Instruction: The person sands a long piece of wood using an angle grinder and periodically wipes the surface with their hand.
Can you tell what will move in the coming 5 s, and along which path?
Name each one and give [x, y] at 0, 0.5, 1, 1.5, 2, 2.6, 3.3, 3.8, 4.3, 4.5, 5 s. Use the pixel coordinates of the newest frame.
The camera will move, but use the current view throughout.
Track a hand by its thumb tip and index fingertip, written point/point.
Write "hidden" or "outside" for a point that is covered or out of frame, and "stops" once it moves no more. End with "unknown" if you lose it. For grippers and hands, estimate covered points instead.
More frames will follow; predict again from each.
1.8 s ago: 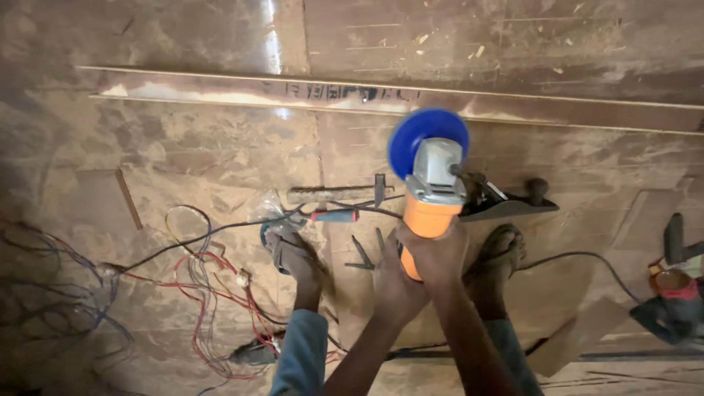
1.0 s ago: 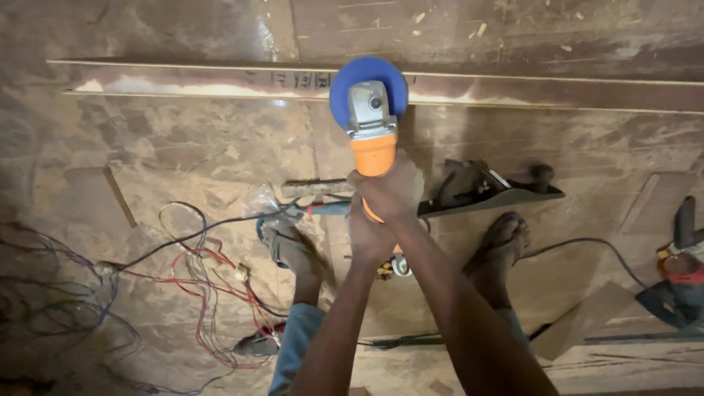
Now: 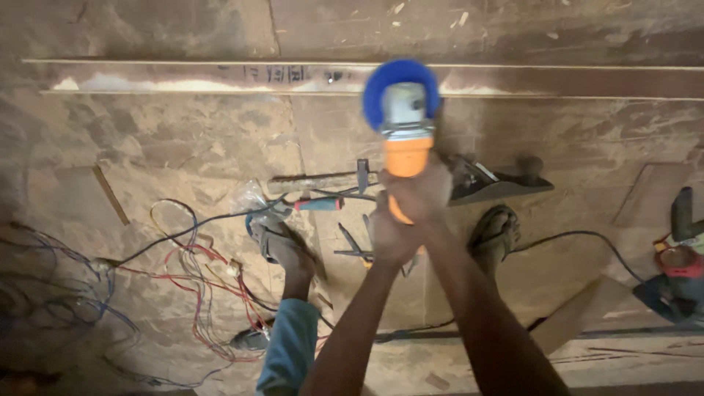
orange angle grinder with blue disc: [406, 136] [440, 135] [477, 139] [421, 130] [384, 133] [382, 127] [427, 139] [308, 123] [448, 139] [423, 138] [474, 141]
left hand: [434, 216]/[400, 192] [454, 215]/[421, 190] [484, 227]/[455, 201] [461, 207]/[426, 180] [424, 205]/[402, 188] [413, 200]/[389, 181] [440, 212]/[407, 188] [346, 185]/[333, 176] [464, 212]/[429, 181] [459, 208]/[430, 185] [507, 220]/[471, 194]
right hand: [382, 169]/[402, 159] [413, 170]/[425, 163] [443, 169]/[457, 161] [401, 169]/[419, 162] [377, 172]/[403, 155] [386, 171]/[406, 154] [398, 180]/[416, 168] [299, 167]/[322, 150] [429, 168]/[446, 155] [404, 172]/[425, 162] [449, 176]/[470, 166]

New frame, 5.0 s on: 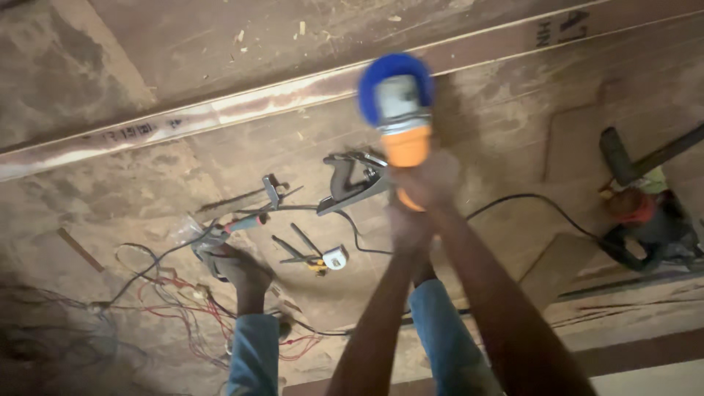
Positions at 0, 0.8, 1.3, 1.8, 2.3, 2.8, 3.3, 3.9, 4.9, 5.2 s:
orange angle grinder with blue disc: [404, 126] [395, 125] [465, 109] [385, 115] [395, 121] [445, 112] [334, 138] [375, 126] [586, 235] [564, 252]
left hand: [451, 200]/[415, 180] [414, 184]/[416, 174] [501, 185]/[462, 170] [427, 177]/[417, 158] [434, 196]/[400, 177] [478, 190]/[436, 169] [396, 205]/[370, 188] [413, 188]/[396, 174] [344, 117]/[312, 69] [326, 125]/[303, 70]
right hand: [387, 167]/[409, 152] [387, 168]/[405, 151] [444, 148]/[460, 136] [381, 162]/[404, 139] [383, 168]/[398, 150] [422, 157]/[437, 143] [344, 178]/[352, 159] [369, 164]/[379, 143] [543, 257]/[551, 234] [528, 270]/[526, 258]

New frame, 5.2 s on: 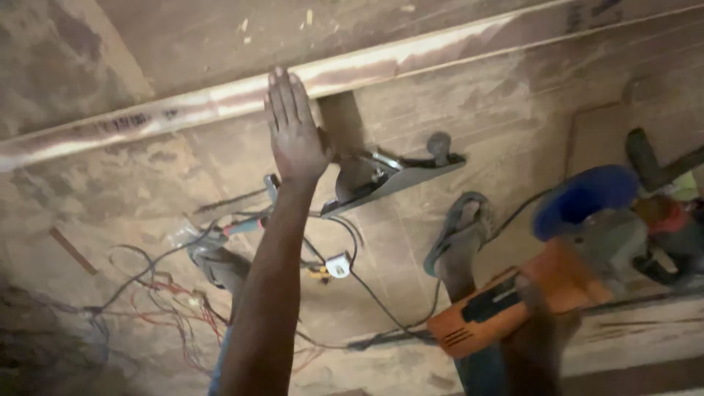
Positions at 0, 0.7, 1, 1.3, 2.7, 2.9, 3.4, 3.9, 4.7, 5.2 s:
orange angle grinder with blue disc: [563, 266] [584, 257] [589, 254] [577, 240] [540, 227] [530, 235] [536, 245] [529, 246] [508, 247] [317, 192]
long wooden plank: [468, 42] [468, 42] [468, 42] [468, 42] [309, 90] [316, 100] [247, 142] stops
left hand: [317, 129]/[291, 73] [350, 123]/[345, 57] [357, 120]/[369, 59] [373, 118]/[385, 66] [237, 113]/[228, 98] [263, 131]/[233, 78] [302, 148]/[278, 95] [341, 155]/[311, 91] [370, 145]/[358, 93] [347, 249]/[353, 228]
right hand: [524, 284]/[523, 271] [538, 274]/[537, 263] [542, 268]/[545, 255] [534, 259]/[539, 244] [502, 253]/[511, 240] [492, 261]/[510, 239] [494, 267]/[506, 249] [493, 272]/[511, 249] [475, 272]/[500, 243] [310, 233]/[333, 204]

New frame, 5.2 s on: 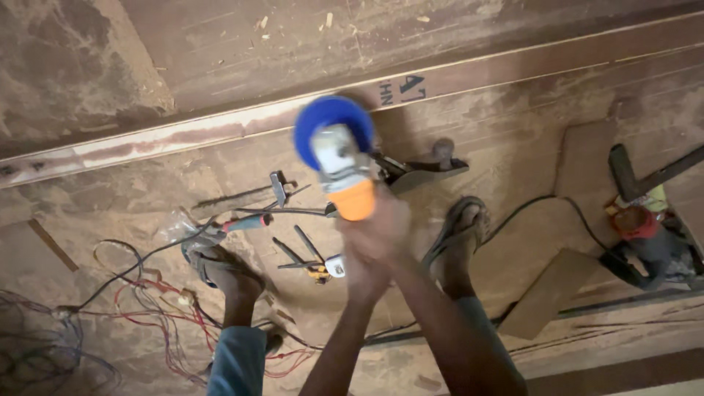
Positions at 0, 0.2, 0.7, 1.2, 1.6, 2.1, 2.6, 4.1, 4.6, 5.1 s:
orange angle grinder with blue disc: [347, 178] [323, 163] [425, 143] [403, 141] [423, 149] [470, 142] [440, 142] [438, 134] [540, 121] [505, 115]
left hand: [372, 238]/[376, 219] [378, 230]/[347, 208] [454, 226]/[417, 195] [444, 226]/[407, 200] [460, 228]/[425, 203] [494, 225]/[460, 199] [471, 220]/[444, 201] [479, 206]/[448, 190] [554, 204]/[515, 180] [531, 198]/[502, 179]
right hand: [340, 218]/[363, 192] [320, 204]/[351, 173] [405, 181]/[422, 166] [377, 185]/[397, 172] [406, 187]/[421, 180] [447, 178]/[457, 165] [428, 179]/[438, 161] [433, 178]/[459, 155] [503, 162]/[527, 145] [481, 155]/[491, 149]

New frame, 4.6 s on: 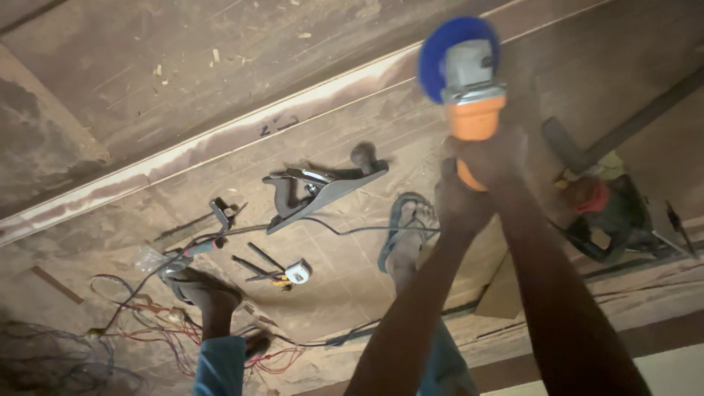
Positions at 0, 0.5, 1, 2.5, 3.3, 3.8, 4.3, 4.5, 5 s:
orange angle grinder with blue disc: [472, 100] [442, 99] [375, 118] [374, 146] [403, 120] [553, 143] [651, 142] [650, 143] [662, 149]
left hand: [498, 184]/[460, 164] [482, 179]/[452, 163] [441, 182]/[410, 166] [422, 205]/[390, 191] [451, 187]/[415, 171] [390, 167]/[348, 137] [386, 122]/[370, 64] [412, 102]/[399, 41] [452, 79]/[445, 29]
right hand: [443, 149]/[466, 126] [424, 144]/[436, 134] [378, 165]/[394, 143] [362, 193]/[383, 167] [385, 173]/[396, 155] [487, 169]/[502, 145] [593, 181]/[625, 142] [593, 178]/[625, 144] [611, 178]/[630, 150]

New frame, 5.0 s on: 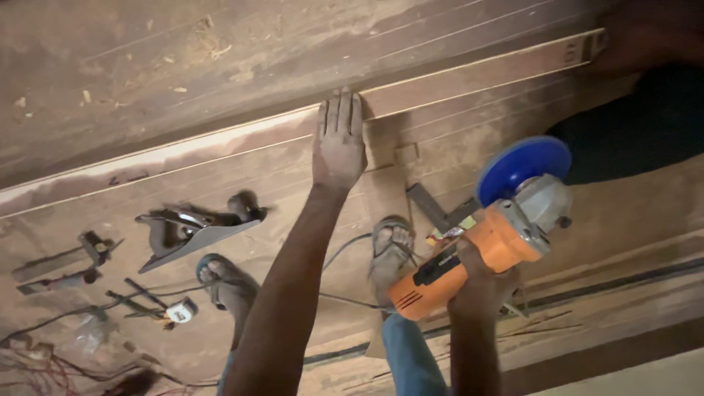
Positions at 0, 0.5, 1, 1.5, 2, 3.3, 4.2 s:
orange angle grinder with blue disc: [497, 227] [498, 228] [478, 213] [460, 140] [430, 146] [365, 162] [379, 152]
left hand: [356, 139]/[351, 97] [395, 136]/[396, 86] [410, 229]/[394, 181] [460, 225]/[425, 200] [441, 222]/[410, 200] [407, 218]/[377, 200] [416, 219]/[386, 205]
right hand: [464, 246]/[478, 223] [466, 241]/[487, 223] [446, 230]/[473, 211] [433, 169]/[443, 156] [408, 178]/[420, 166] [351, 199]/[371, 180] [354, 196]/[370, 180]

